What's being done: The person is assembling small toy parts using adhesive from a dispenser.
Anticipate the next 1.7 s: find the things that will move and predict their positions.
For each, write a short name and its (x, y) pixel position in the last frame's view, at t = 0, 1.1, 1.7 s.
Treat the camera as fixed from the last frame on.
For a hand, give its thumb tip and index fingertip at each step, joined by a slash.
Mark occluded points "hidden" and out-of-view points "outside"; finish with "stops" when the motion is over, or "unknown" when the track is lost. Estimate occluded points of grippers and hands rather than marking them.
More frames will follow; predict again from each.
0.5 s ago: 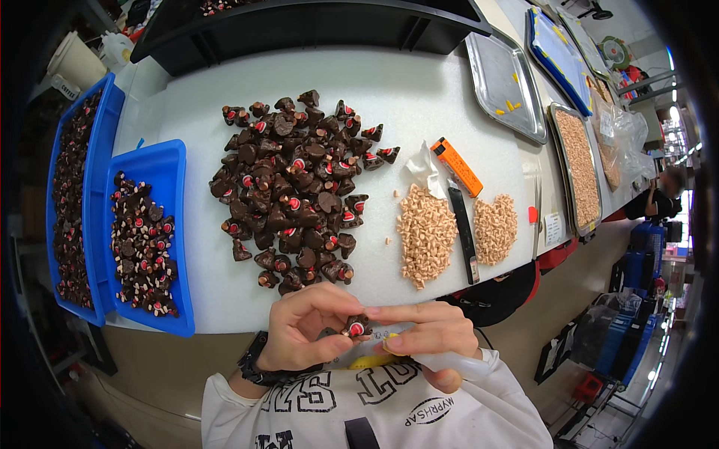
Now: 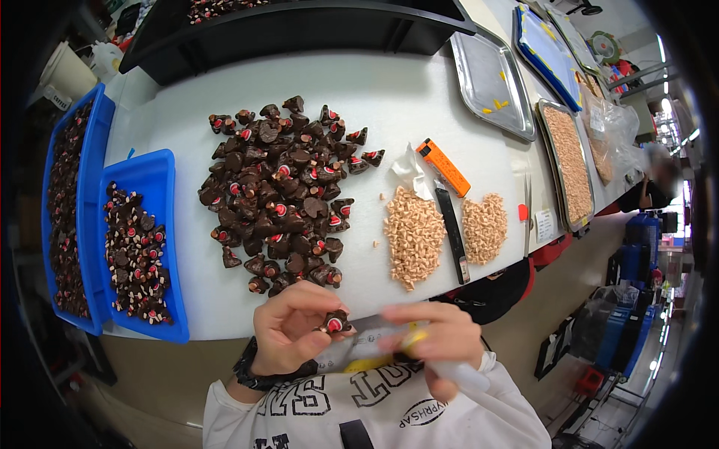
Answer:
small brown toy figure with red face: (336, 323) (353, 334) (363, 335)
white glue bottle with yellow tip: (447, 363) (411, 297) (406, 330)
left hand: (328, 341)/(337, 304) (345, 348)/(351, 305) (357, 356)/(363, 301)
right hand: (430, 377)/(409, 337) (395, 282)/(385, 269) (370, 328)/(374, 318)

